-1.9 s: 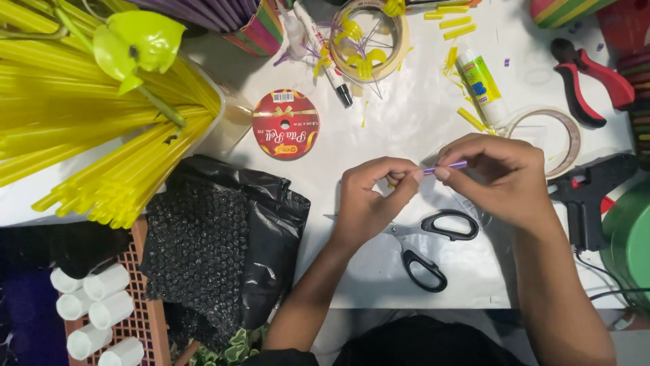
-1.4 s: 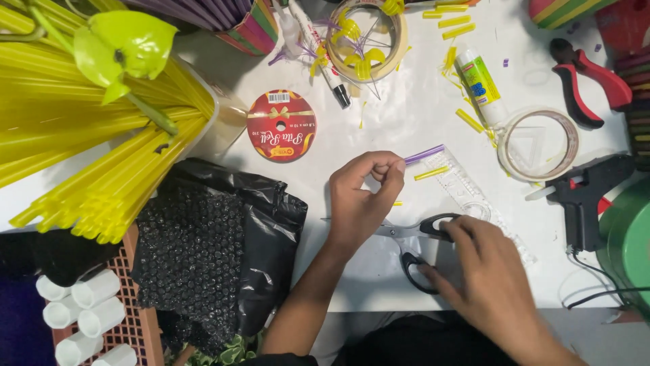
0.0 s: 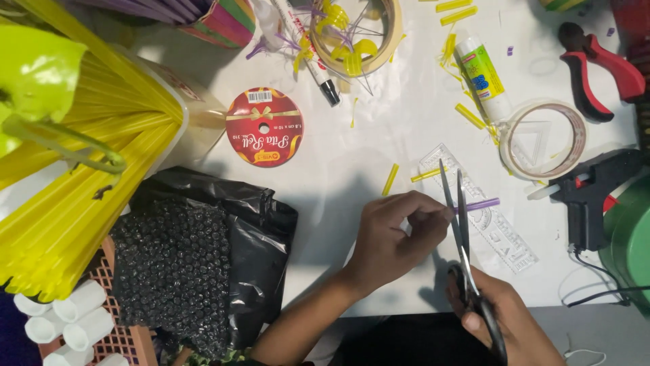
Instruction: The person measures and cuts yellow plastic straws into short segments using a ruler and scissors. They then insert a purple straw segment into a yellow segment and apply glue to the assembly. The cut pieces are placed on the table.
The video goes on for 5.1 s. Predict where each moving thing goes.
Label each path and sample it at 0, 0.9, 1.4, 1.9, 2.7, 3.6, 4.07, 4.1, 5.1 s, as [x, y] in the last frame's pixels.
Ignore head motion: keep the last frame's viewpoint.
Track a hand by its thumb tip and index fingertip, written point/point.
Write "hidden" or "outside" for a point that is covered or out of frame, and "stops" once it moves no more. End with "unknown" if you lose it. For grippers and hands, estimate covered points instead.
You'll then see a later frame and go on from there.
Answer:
black-handled scissors: [464, 259] [457, 255] [455, 253] [453, 252] [402, 249] stops
purple straw segment: [477, 205] [468, 199] [462, 196] [476, 123] stops
short yellow straw segment: [470, 116] [470, 116] [470, 116] [470, 116] [470, 116] [470, 116] [470, 116] [470, 116] [454, 117]
left hand: [445, 215]/[441, 223] [436, 209]/[425, 227] [430, 207]/[415, 228] [422, 213]/[423, 226] [373, 168]/[376, 157] [408, 175]/[413, 157] [401, 171]/[405, 153] [401, 171]/[405, 153] [435, 125]/[449, 105]
right hand: [465, 308]/[465, 312] [452, 280]/[459, 300] [450, 278]/[453, 294] [446, 278]/[454, 296] [425, 281]/[444, 239] [471, 65]/[470, 68] [510, 21]/[487, 11] [515, 22]/[495, 13] [528, 68]/[535, 49]

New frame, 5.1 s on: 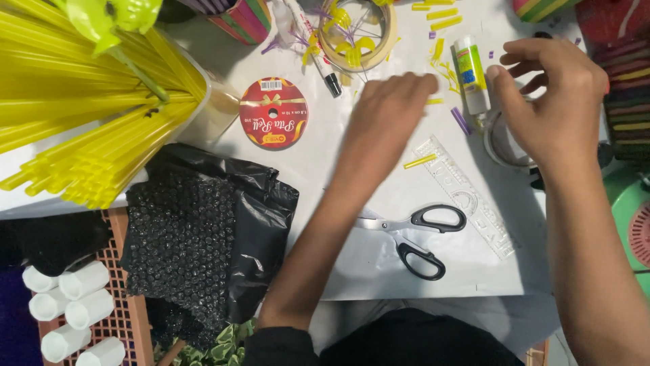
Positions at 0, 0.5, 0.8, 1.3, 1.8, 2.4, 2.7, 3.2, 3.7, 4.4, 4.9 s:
purple straw segment: [461, 121] [461, 121] [461, 121] [461, 121] [461, 121] [454, 114] [420, 158] [366, 186] stops
glue stick: [471, 76] [471, 76] [471, 76] [487, 58] [386, 115] [288, 137] [276, 134] [280, 131] [275, 132] stops
short yellow straw segment: [419, 162] [404, 164] [393, 178] stops
short yellow straw segment: [435, 102] [397, 145] [378, 167] hidden hidden [373, 169] stops
left hand: [421, 115]/[433, 96] [367, 176]/[377, 155] [379, 173]/[372, 155] [423, 133]/[439, 115] [382, 134]/[392, 102] [312, 137]/[310, 130] [296, 134]/[301, 129] [301, 126]/[308, 128] [296, 127]/[303, 128] [304, 128]/[304, 128] [303, 126]/[303, 128]
right hand: [501, 67]/[506, 50] [416, 167]/[409, 160] [428, 149]/[437, 145] [496, 77]/[493, 53] [484, 110]/[485, 88] [455, 110]/[468, 113] [424, 165]/[420, 159] [368, 192]/[375, 196] [354, 134]/[351, 116] [422, 71]/[401, 59] [434, 78]/[427, 73]

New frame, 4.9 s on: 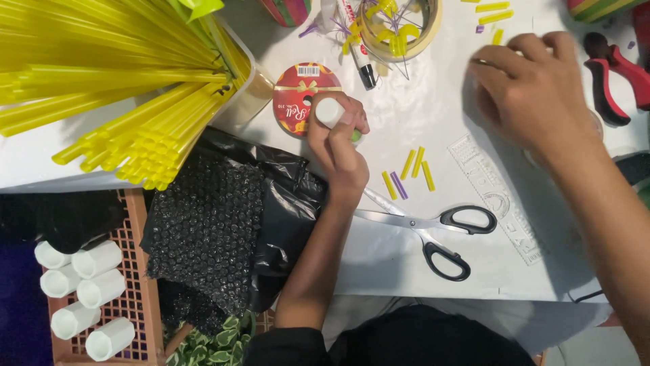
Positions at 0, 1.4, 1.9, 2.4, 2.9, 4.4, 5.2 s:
glue stick: [334, 116] [339, 115] [327, 130] [317, 133] [324, 131] [343, 118] [346, 115]
left hand: [353, 116]/[353, 118] [356, 113]/[356, 115] [343, 128]/[344, 121] [332, 127]/[333, 125] [341, 129]/[338, 124] [362, 115]/[360, 115] [365, 111]/[364, 114]
right hand: [484, 75]/[477, 69] [557, 57]/[531, 48] [336, 61]/[345, 57] [327, 51]/[326, 56] [381, 57]/[358, 42] [619, 43]/[615, 55] [619, 25]/[607, 34]

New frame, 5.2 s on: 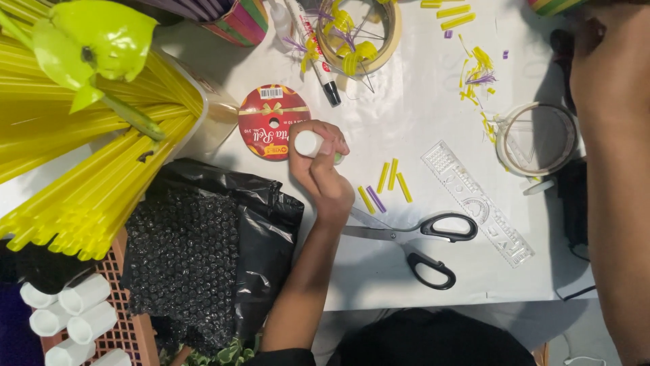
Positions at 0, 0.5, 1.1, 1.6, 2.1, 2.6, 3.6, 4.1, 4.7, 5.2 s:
right hand: [588, 22]/[577, 32] [590, 18]/[581, 24] [593, 33]/[582, 55] [575, 20]/[570, 20] [534, 35]/[533, 34] [606, 59]/[602, 47] [601, 31]/[598, 52] [592, 34]/[579, 55] [502, 70]/[501, 63] [506, 153]/[511, 119]

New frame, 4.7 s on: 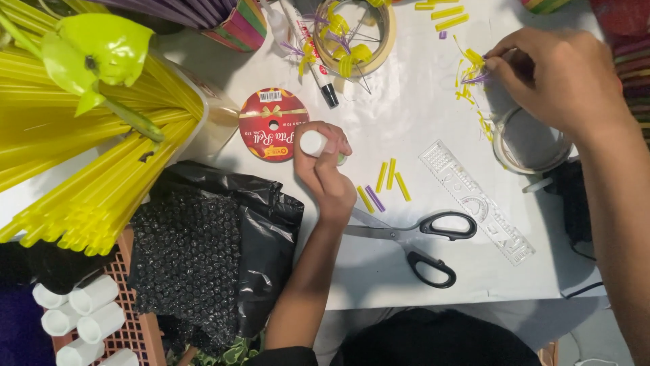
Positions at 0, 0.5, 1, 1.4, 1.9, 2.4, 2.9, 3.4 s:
white tape roll: [532, 138] [532, 138] [532, 138] [532, 138] [532, 138] [532, 138] [534, 138] [540, 126]
clear triangle ruler: [524, 138] [521, 135] [578, 108] [595, 105] hidden hidden hidden hidden
right hand: [497, 66]/[497, 59] [503, 148]/[508, 115] [583, 91]/[603, 83] [619, 102]/[624, 84] outside [638, 72]/outside [565, 139]/[566, 127] [537, 151]/[547, 146]

